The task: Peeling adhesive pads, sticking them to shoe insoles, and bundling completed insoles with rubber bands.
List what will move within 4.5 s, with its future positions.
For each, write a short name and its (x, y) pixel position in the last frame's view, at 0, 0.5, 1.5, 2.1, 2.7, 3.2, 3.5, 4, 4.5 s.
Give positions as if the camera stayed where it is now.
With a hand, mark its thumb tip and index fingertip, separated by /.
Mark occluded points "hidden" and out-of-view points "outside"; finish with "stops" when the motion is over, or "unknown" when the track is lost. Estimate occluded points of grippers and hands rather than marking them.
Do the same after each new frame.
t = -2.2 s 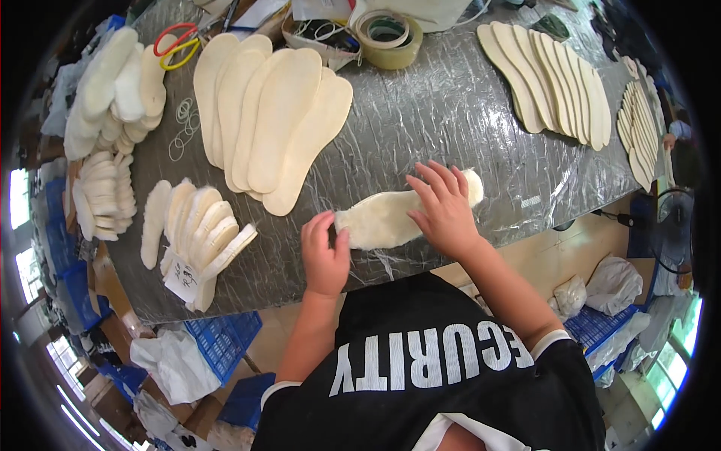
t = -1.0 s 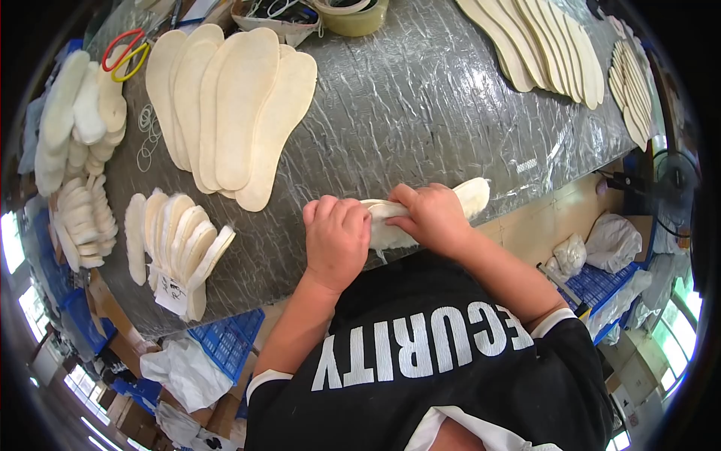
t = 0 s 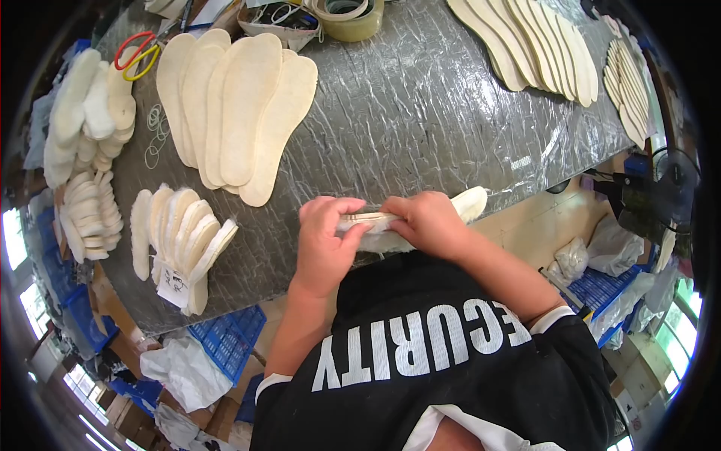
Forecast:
cream fleece insole: (401, 222) (399, 230) (400, 249) (400, 262) (404, 263) (408, 260) (406, 270) (403, 268) (397, 250)
left hand: (362, 226)/(357, 218) (363, 234)/(359, 231) (363, 241)/(358, 236) (354, 264)/(356, 261) (354, 264)/(352, 264) (361, 264)/(355, 256) (369, 267)/(366, 263) (366, 263)/(364, 257) (389, 261)/(375, 220)
right hand: (387, 229)/(387, 216) (392, 233)/(391, 222) (385, 245)/(387, 233) (377, 259)/(385, 247) (372, 269)/(377, 257) (375, 265)/(384, 255) (379, 274)/(387, 261) (383, 269)/(391, 257) (418, 251)/(415, 238)

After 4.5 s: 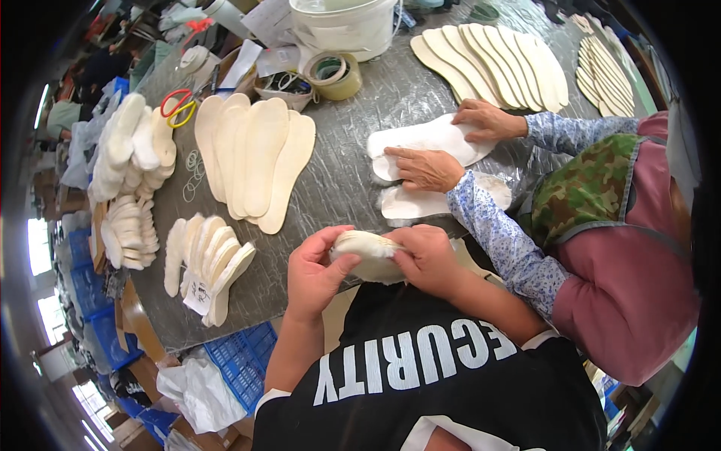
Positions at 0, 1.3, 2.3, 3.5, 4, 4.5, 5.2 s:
cream fleece insole: (370, 254) (393, 271) (406, 233) (390, 228) (378, 227) (371, 231) (251, 277)
left hand: (359, 259)/(350, 230) (384, 282)/(362, 242) (367, 261)/(371, 246) (345, 286)/(345, 282) (334, 294)/(349, 299) (338, 298)/(341, 292) (244, 319)/(246, 314)
right hand: (391, 257)/(385, 245) (413, 270)/(403, 262) (434, 200)/(410, 187) (429, 174)/(399, 169) (401, 200)/(383, 191) (407, 193)/(376, 186) (304, 278)/(280, 237)

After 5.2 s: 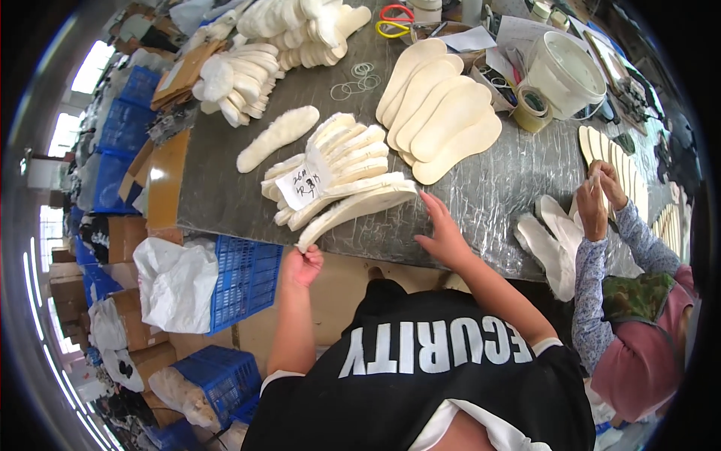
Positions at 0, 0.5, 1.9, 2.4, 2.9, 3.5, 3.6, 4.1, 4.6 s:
cream fleece insole: (355, 207) (337, 208) stops
handwritten paper label: (303, 183) (303, 183) (267, 137) (299, 79) stops
bundle of fleece insoles: (332, 167) (332, 167) (332, 167) (332, 167) (337, 179) (341, 180) (342, 179) (336, 175) (335, 179)
left hand: (304, 242)/(311, 239) (288, 203)/(289, 205) (257, 157)/(260, 156) (291, 134)/(294, 136) (333, 159)/(322, 149) (335, 166)/(336, 154) (338, 168)/(337, 152) (344, 184)/(344, 158) (353, 208)/(355, 163)
right hand: (418, 240)/(425, 193) (380, 214)/(392, 169) (330, 194)/(318, 171) (381, 233)/(383, 188) (366, 233)/(351, 179) (369, 233)/(356, 181) (370, 234)/(359, 181) (378, 227)/(382, 182) (371, 217)/(376, 174)

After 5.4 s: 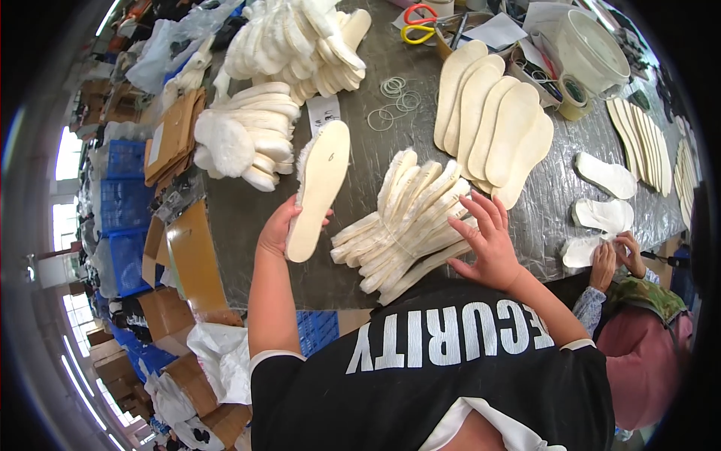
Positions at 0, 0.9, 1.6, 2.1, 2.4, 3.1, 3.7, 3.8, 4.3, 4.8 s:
cream fleece insole: (318, 189) (458, 264) hidden hidden hidden hidden hidden hidden hidden hidden
bundle of fleece insoles: (403, 223) (403, 223) (404, 221) (402, 225) (408, 226) (408, 216) (409, 238) (405, 240) (399, 251) (412, 241)
thin rubber band: (392, 239) (392, 239) (392, 239) (383, 242) (377, 244) (365, 247) (315, 260) (319, 261) (303, 217) (327, 219)
left hand: (300, 209)/(316, 192) (406, 302)/(403, 291) (402, 288)/(399, 281) (374, 203)/(375, 195) (379, 206)/(388, 203) (367, 229)/(373, 237) (295, 248)/(295, 254) (292, 252)/(292, 259) (295, 209)/(300, 212) (321, 226)/(324, 229)
right hand: (455, 260)/(451, 220) (472, 258)/(489, 225) (436, 251)/(402, 227) (439, 256)/(395, 211) (433, 249)/(387, 201) (427, 244)/(396, 188) (437, 261)/(394, 224) (435, 265)/(392, 234) (425, 278)/(382, 250) (435, 209)/(417, 167)

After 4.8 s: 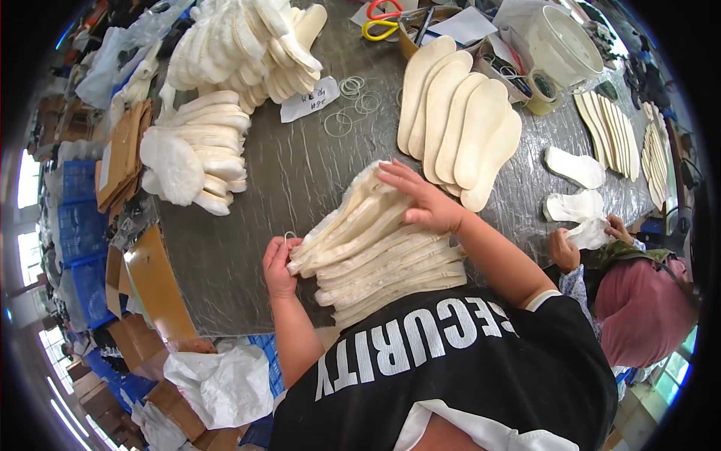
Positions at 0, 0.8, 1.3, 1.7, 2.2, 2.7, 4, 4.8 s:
bundle of fleece insoles: (381, 250) (381, 248) (381, 250) (380, 252) (378, 239) (375, 241) (341, 210) (341, 210)
left hand: (283, 244)/(287, 247) (292, 235)/(299, 236) (294, 242)/(300, 242) (297, 240)/(301, 241) (289, 240)/(298, 237) (294, 305)/(302, 295) (237, 234)/(236, 231) (442, 268)/(446, 262)
right hand: (406, 221)/(383, 174) (427, 192)/(407, 172) (406, 200)/(402, 180) (399, 192)/(400, 189) (431, 204)/(416, 176) (432, 289)/(441, 224) (439, 287)/(451, 259) (530, 294)/(539, 279)

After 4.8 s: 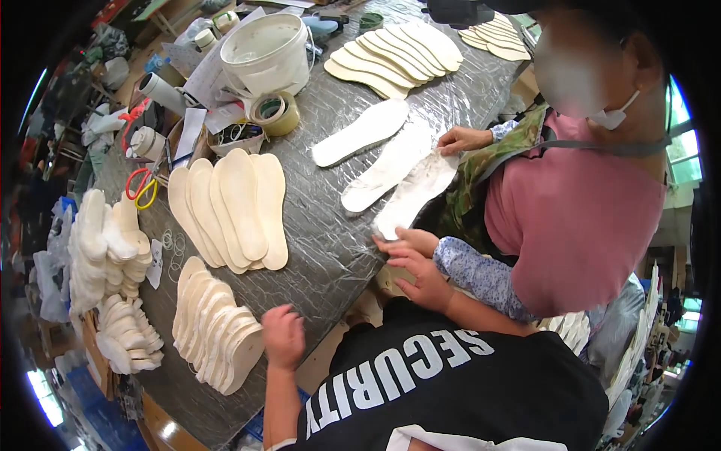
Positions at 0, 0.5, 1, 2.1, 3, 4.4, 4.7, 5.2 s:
white insole pad: (360, 133) (360, 133) (360, 133) (369, 140) (375, 139) hidden hidden hidden
left hand: (291, 325)/(288, 319) (302, 290)/(294, 280) (304, 293)/(296, 283) (332, 159)/(332, 160) (335, 166)/(332, 164) (337, 197)/(339, 187) (313, 197)/(316, 186) (303, 208)/(298, 197)
right hand: (396, 285)/(391, 267) (409, 290)/(399, 275) (398, 278)/(389, 265) (391, 257)/(390, 256) (383, 253)/(384, 254) (397, 296)/(392, 292) (382, 266)/(379, 261) (426, 246)/(425, 242)

